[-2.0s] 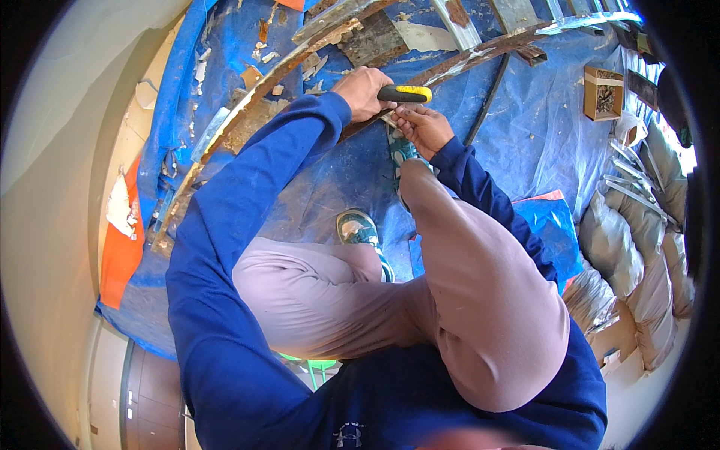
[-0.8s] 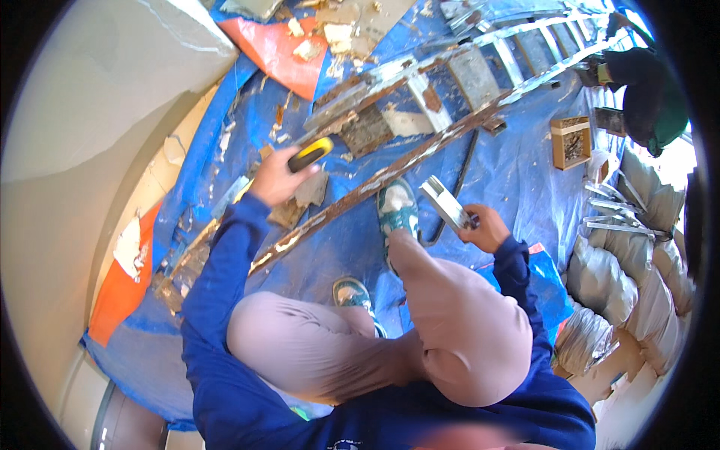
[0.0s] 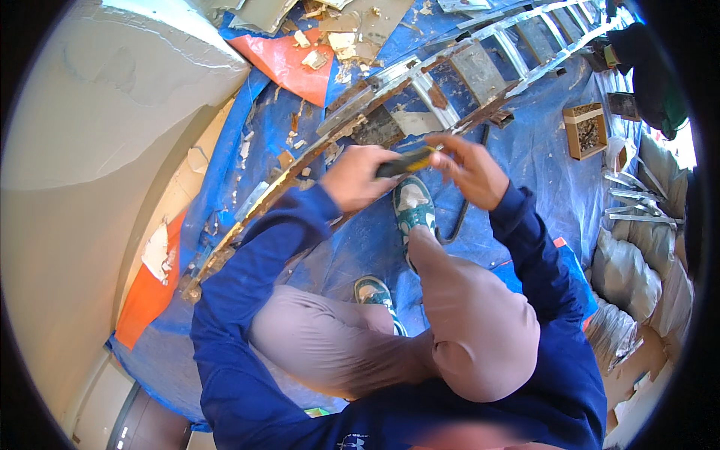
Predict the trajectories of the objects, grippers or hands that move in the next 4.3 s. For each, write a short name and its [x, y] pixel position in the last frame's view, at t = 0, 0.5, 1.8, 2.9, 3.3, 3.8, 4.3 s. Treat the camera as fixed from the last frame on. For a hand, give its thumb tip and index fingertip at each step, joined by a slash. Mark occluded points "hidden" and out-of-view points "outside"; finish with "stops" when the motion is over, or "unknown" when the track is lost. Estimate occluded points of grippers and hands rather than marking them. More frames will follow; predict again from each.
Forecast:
yellow and black screwdriver: [394, 166] [441, 192] [388, 166] [392, 157] [410, 156] [395, 162] [398, 162]
left hand: [390, 182]/[396, 161] [417, 144]/[410, 127] [316, 103]/[318, 110] [314, 101]/[315, 109] [319, 101]/[322, 108] stops
right hand: [437, 151]/[438, 146] [455, 202]/[450, 214] [392, 185]/[396, 181] [393, 176]/[393, 178] [408, 177]/[408, 181] [401, 170]/[391, 178] [404, 169]/[394, 181]

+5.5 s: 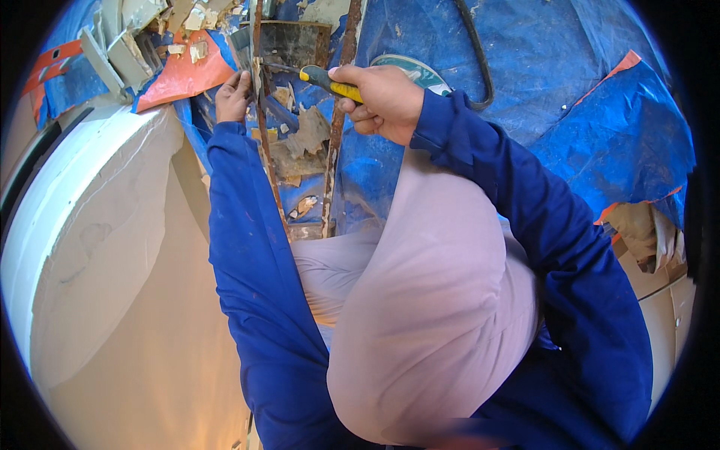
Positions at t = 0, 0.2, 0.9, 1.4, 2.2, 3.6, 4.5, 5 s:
yellow and black screwdriver: [312, 75] [322, 77] [323, 77] [323, 76] [343, 69] [551, 61] [547, 75] outside
left hand: [245, 72]/[252, 71] [245, 72]/[252, 70] [257, 76]/[257, 72] [267, 74]/[258, 59] [267, 67]/[266, 62] [271, 53]/[272, 48] [270, 55]/[265, 49] outside
right hand: [336, 72]/[341, 92] [338, 72]/[346, 92] [341, 75]/[344, 88] [342, 71]/[350, 88] [365, 72]/[367, 86] [589, 117]/[581, 92] [583, 128]/[577, 100] outside

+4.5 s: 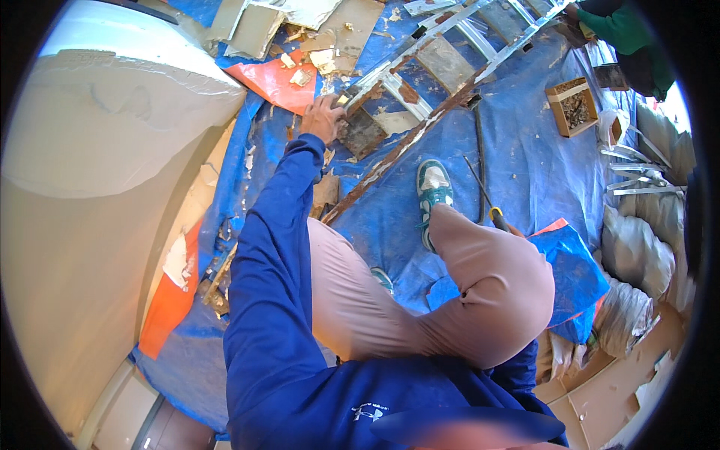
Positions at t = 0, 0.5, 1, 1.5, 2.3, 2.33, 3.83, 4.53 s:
yellow and black screwdriver: [495, 214] [463, 111] [423, 83] [425, 82] [424, 80] [423, 79] [414, 54] [424, 63]
left hand: [339, 123]/[341, 117] [419, 118]/[406, 113] [409, 91]/[398, 97] [415, 92]/[403, 97] [415, 94]/[407, 97] [415, 93]/[407, 96] [418, 94]/[409, 97] [406, 54]/[427, 55]
right hand: [506, 243]/[507, 230] [477, 128]/[479, 114] [436, 89]/[435, 77] [439, 89]/[439, 75] [437, 86]/[437, 72] [437, 85]/[437, 72] [417, 53]/[429, 44] [429, 51]/[416, 35]

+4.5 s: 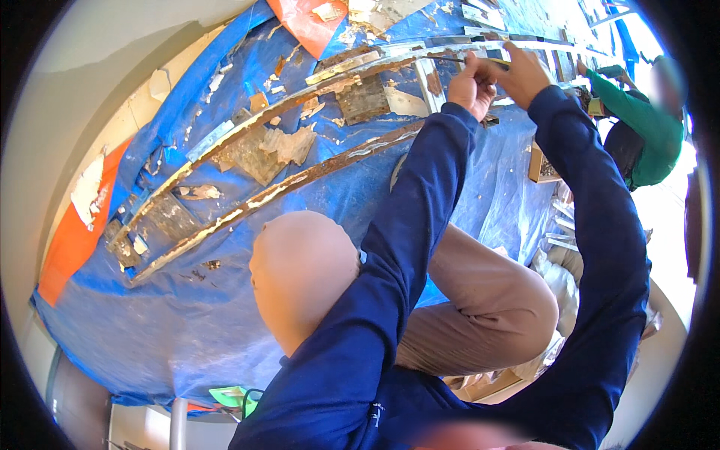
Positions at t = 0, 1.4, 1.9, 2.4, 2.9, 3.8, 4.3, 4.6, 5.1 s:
yellow and black screwdriver: [477, 66] [476, 67] [476, 65] [474, 68] [475, 71] [478, 67] [480, 72] [487, 85] [489, 135]
left hand: [463, 48]/[482, 61] [479, 57]/[483, 61] [475, 58]/[481, 63] [479, 57]/[483, 61] [477, 59]/[482, 61] [482, 63]/[481, 61] [482, 68]/[483, 67] [493, 83]/[491, 77] [495, 130]/[497, 131]
right hand: [492, 61]/[487, 40] [504, 84]/[497, 65] [510, 84]/[495, 63] [501, 85]/[496, 66] [503, 88]/[498, 69] [499, 79]/[508, 61] [498, 86]/[501, 71] [510, 108]/[506, 85] [506, 153]/[509, 135]

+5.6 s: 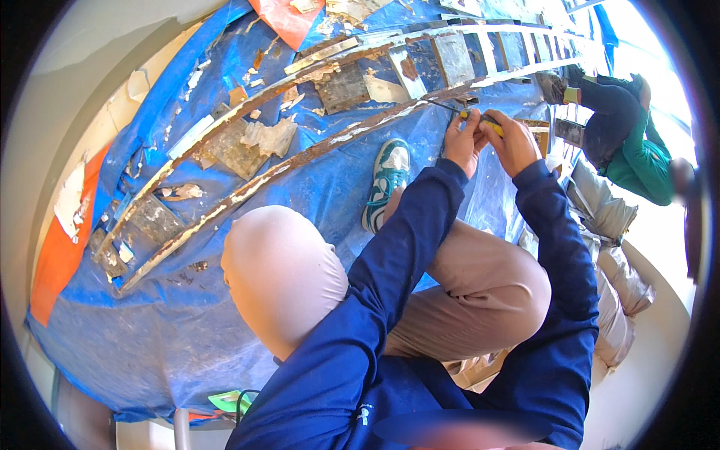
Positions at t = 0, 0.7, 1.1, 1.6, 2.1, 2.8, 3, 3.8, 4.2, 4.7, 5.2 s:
yellow and black screwdriver: [469, 116] [479, 91] [463, 93] [462, 93] [466, 97] [472, 101] [469, 98] [471, 105] [475, 117] [468, 107] [469, 114]
left hand: [471, 109]/[476, 112] [460, 88]/[472, 91] [450, 87]/[464, 91] [445, 89]/[456, 89] [448, 88]/[461, 93] [457, 90]/[470, 98] [453, 82]/[466, 89] [466, 85]/[478, 95] [472, 103]/[480, 106] stops
right hand: [484, 126]/[488, 115] [467, 96]/[483, 83] [481, 109]/[474, 100] [474, 111]/[472, 98] [468, 106]/[478, 103] [477, 105]/[486, 107] [481, 104]/[479, 96] [487, 117]/[482, 96] [491, 102]/[502, 137] [489, 120]/[492, 107] [486, 126]/[489, 111]

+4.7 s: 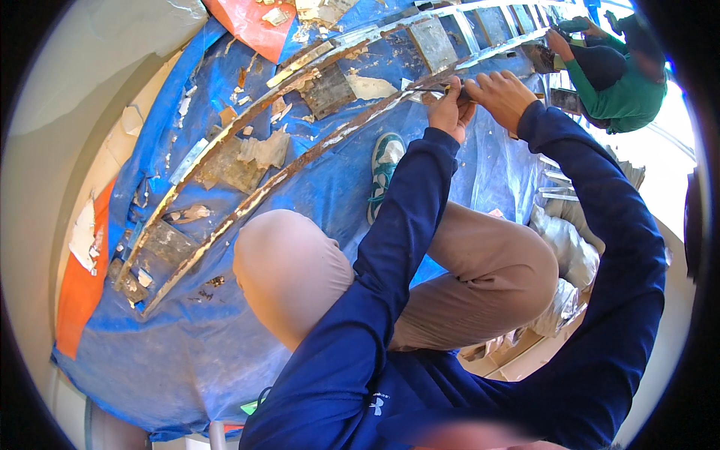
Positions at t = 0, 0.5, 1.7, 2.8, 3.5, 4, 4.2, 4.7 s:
yellow and black screwdriver: [452, 91] [454, 98] [460, 107] [451, 106] [470, 127] [378, 64] [383, 68] [441, 93]
rust-stained metal crosspiece: [419, 96] [419, 96] [419, 96] [419, 96] [403, 105] [451, 137] [450, 32] outside
left hand: [451, 79]/[460, 84] [454, 85]/[461, 89] [456, 99]/[463, 104] [447, 92]/[454, 95] [473, 111]/[475, 109] [386, 60]/[383, 50] [395, 71]/[390, 59] [455, 99]/[446, 88]
right hand: [475, 101]/[476, 87] [473, 108]/[474, 92] [482, 122]/[481, 107] [491, 110]/[494, 94] [415, 115]/[418, 108] [452, 154]/[455, 144] [457, 38]/[453, 45] [464, 136]/[445, 143]

